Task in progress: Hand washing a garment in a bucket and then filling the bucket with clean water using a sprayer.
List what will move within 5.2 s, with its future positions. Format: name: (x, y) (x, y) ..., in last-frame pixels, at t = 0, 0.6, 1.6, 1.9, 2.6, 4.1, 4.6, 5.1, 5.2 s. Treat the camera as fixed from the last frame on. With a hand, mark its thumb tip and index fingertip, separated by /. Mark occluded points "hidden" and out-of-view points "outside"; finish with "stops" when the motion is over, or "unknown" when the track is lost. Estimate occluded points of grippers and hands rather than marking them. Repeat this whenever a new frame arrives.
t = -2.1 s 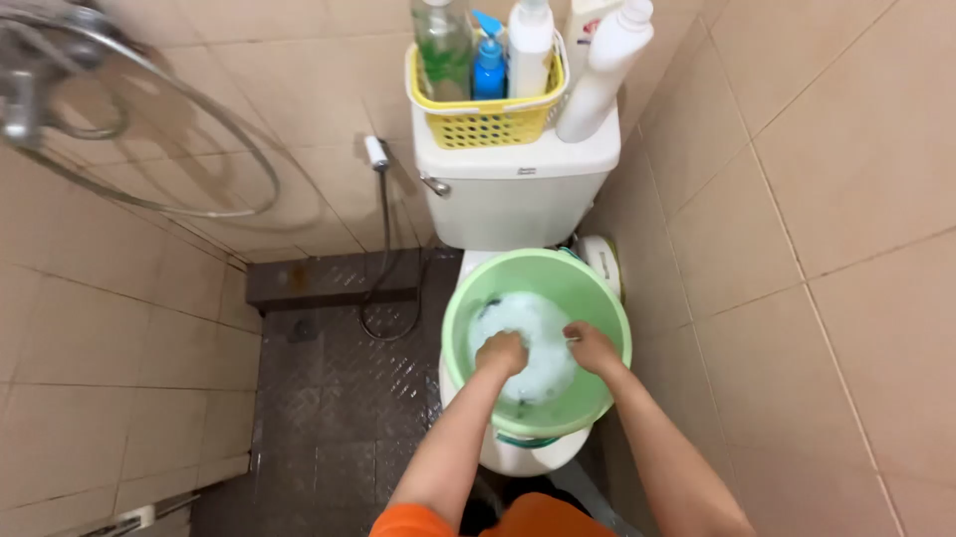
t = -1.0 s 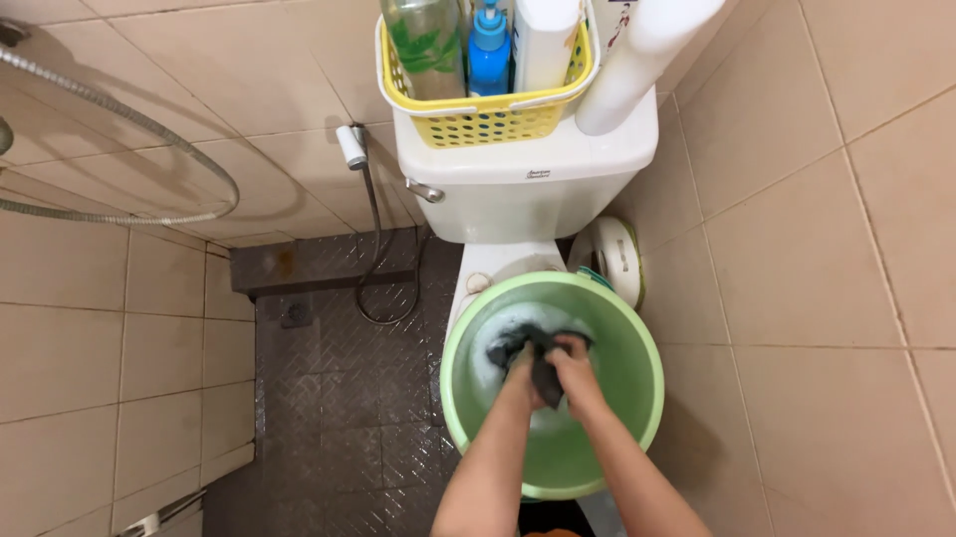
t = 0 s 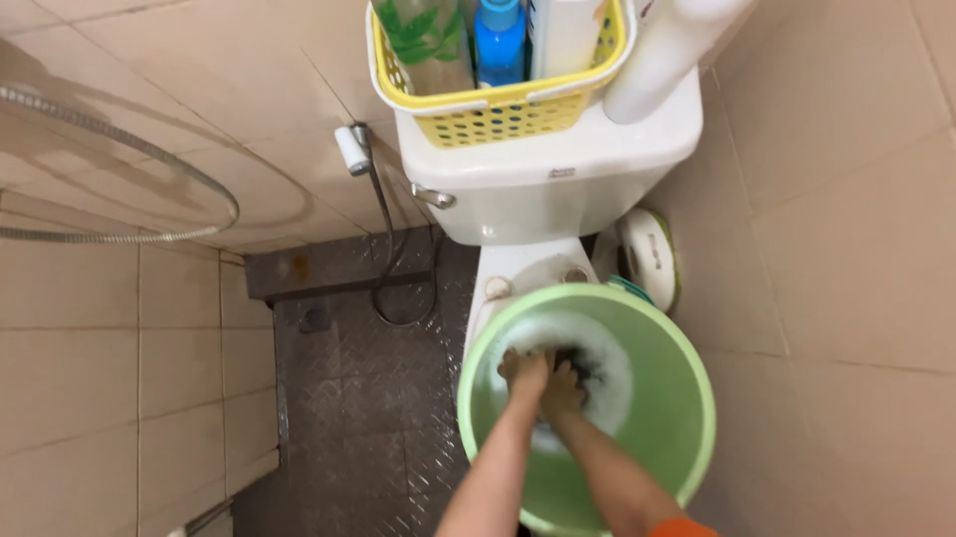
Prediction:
dark gray garment: (565, 367) (540, 341) (538, 341) (522, 338) (538, 356) (521, 351) (519, 333) (540, 357) (537, 366)
left hand: (540, 349)/(514, 351) (508, 327)/(551, 328) (549, 335)/(552, 337) (507, 326)/(505, 352) (542, 339)/(552, 352) (497, 336)/(488, 341) (504, 315)/(526, 330) (540, 348)/(549, 364) (529, 342)/(509, 353)
right hand: (533, 383)/(551, 352) (545, 355)/(540, 341) (560, 312)/(545, 319) (523, 356)/(523, 357) (550, 329)/(537, 341) (551, 333)/(556, 344) (513, 343)/(514, 357) (575, 306)/(570, 326) (562, 318)/(571, 323)

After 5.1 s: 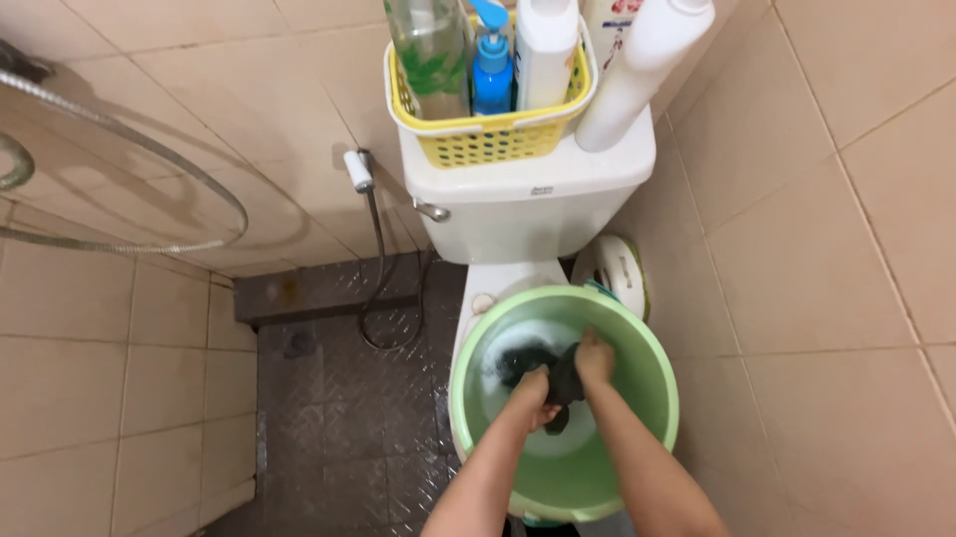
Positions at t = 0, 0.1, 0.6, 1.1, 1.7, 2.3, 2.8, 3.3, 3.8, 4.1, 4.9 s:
dark gray garment: (548, 376) (546, 385) (549, 393) (531, 360) (539, 362) (520, 347) (537, 373) (550, 391) (537, 355) (536, 361) (541, 368)
left hand: (549, 366)/(558, 383) (538, 361)/(517, 373) (550, 371)/(549, 378) (553, 348)/(566, 360) (552, 350)/(572, 367) (537, 351)/(548, 361) (553, 360)/(558, 373) (539, 359)/(532, 364) (536, 358)/(519, 359) (517, 351)/(549, 360) (549, 352)/(564, 364)
right hand: (581, 325)/(577, 345) (569, 336)/(578, 341) (549, 353)/(550, 350) (543, 356)/(547, 366) (532, 363)/(531, 378) (525, 355)/(529, 366) (549, 361)/(546, 384) (559, 436)/(540, 424) (528, 363)/(532, 360) (542, 367)/(541, 365) (536, 373)/(533, 381)

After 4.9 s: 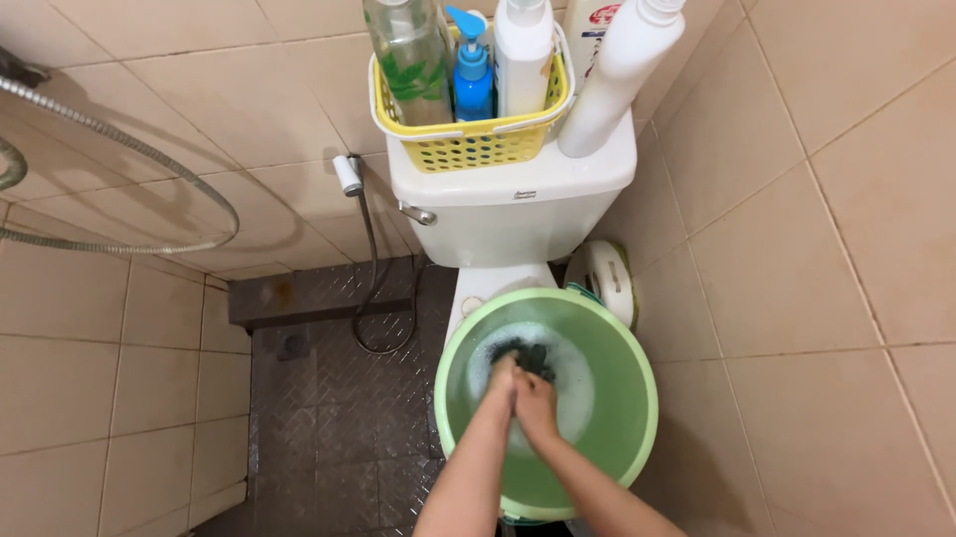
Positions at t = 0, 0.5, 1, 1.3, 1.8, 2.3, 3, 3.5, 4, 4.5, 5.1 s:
dark gray garment: (524, 362) (509, 362) (512, 349) (531, 356) (527, 350) (532, 375) (523, 355) (512, 350) (507, 352) (528, 386) (526, 350)
left hand: (533, 347)/(547, 360) (493, 357)/(483, 381) (498, 362)/(505, 366) (519, 353)/(537, 370) (538, 341)/(553, 355) (520, 366)/(520, 358) (530, 350)/(544, 362) (508, 335)/(498, 349) (528, 338)/(536, 347) (522, 359)/(521, 365) (501, 337)/(512, 353)
right hand: (518, 367)/(516, 375) (544, 343)/(545, 348) (501, 375)/(532, 342) (531, 337)/(547, 324) (531, 347)/(533, 351) (535, 338)/(528, 353) (540, 342)/(536, 354) (512, 347)/(506, 356) (517, 339)/(514, 354) (534, 345)/(538, 352) (499, 351)/(500, 371)

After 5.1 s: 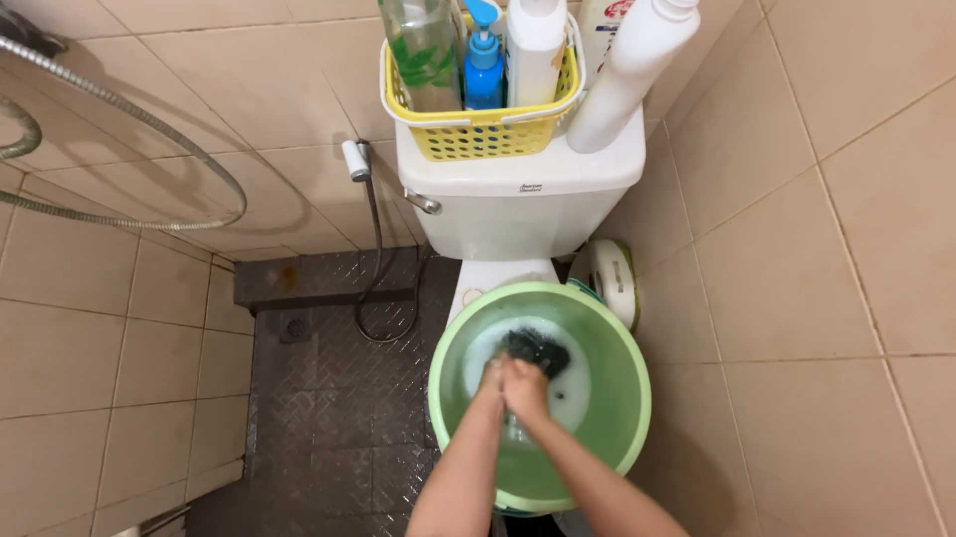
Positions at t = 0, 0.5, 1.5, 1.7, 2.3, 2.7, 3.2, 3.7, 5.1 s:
dark gray garment: (533, 355) (535, 378) (526, 363) (526, 378) (516, 364) (522, 356) (518, 368) (528, 379) (530, 371)
left hand: (509, 340)/(519, 357) (539, 370)/(548, 368) (508, 339)/(527, 353) (530, 353)/(542, 366) (503, 343)/(502, 367) (524, 346)/(537, 360) (500, 347)/(515, 371) (536, 356)/(542, 366) (514, 347)/(547, 356)
right hand: (506, 354)/(507, 375) (538, 336)/(527, 354) (520, 360)/(525, 378) (533, 346)/(530, 372) (519, 353)/(516, 364) (530, 350)/(534, 364) (529, 357)/(526, 365) (543, 342)/(532, 357) (541, 365)/(542, 351)

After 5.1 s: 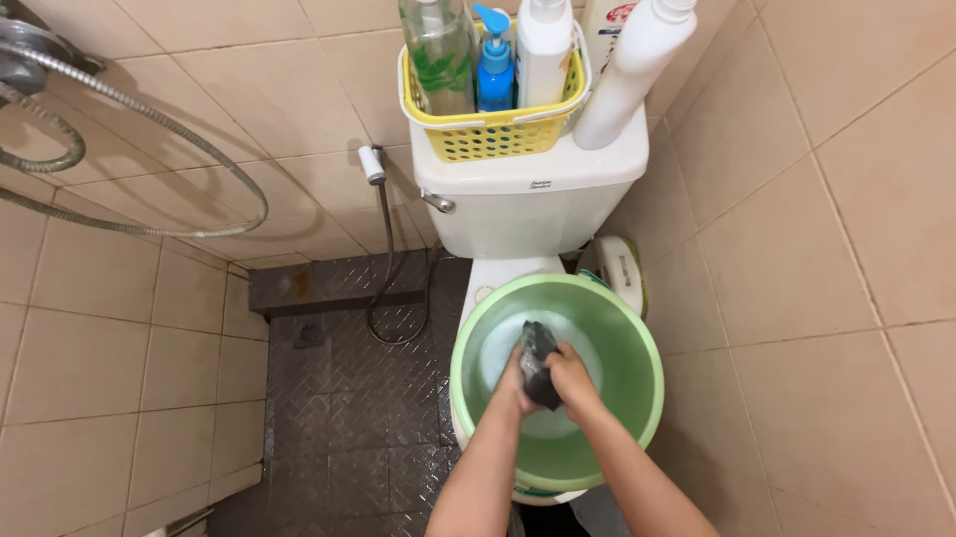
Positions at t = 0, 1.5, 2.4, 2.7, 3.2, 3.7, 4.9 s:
dark gray garment: (538, 365) (552, 363) (537, 376) (539, 366) (530, 358) (533, 369) (553, 392)
left hand: (521, 342)/(555, 350) (527, 324)/(529, 322) (545, 334)/(545, 327) (555, 329)/(555, 317) (554, 415)/(567, 400) (500, 336)/(498, 331) (564, 371)/(577, 382)
right hand: (549, 359)/(549, 345) (574, 353)/(533, 354) (511, 373)/(530, 367) (523, 370)/(520, 354) (534, 367)/(528, 347) (543, 352)/(543, 349) (523, 456)/(527, 446)

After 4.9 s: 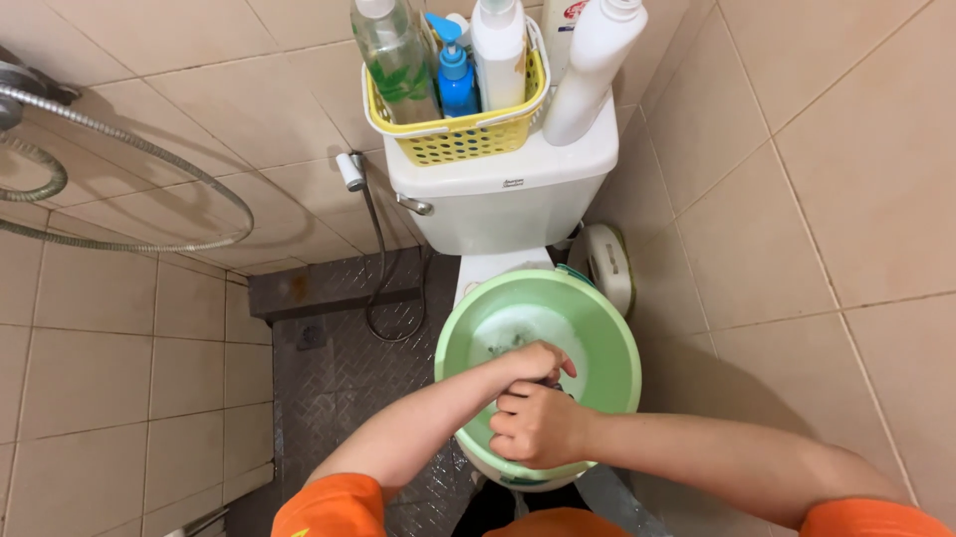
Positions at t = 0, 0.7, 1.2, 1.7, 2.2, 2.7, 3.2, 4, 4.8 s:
dark gray garment: (547, 386) (537, 375) (525, 348) (210, 486) outside outside outside outside hidden
left hand: (559, 364)/(573, 375) (549, 339)/(560, 340) (507, 336)/(502, 323) (148, 489)/(133, 479) outside outside outside outside (244, 532)/(172, 495)
right hand: (515, 452)/(519, 442) (518, 441)/(515, 433) (562, 289)/(547, 305) (253, 444)/(228, 403) outside outside outside outside (273, 491)/(265, 447)

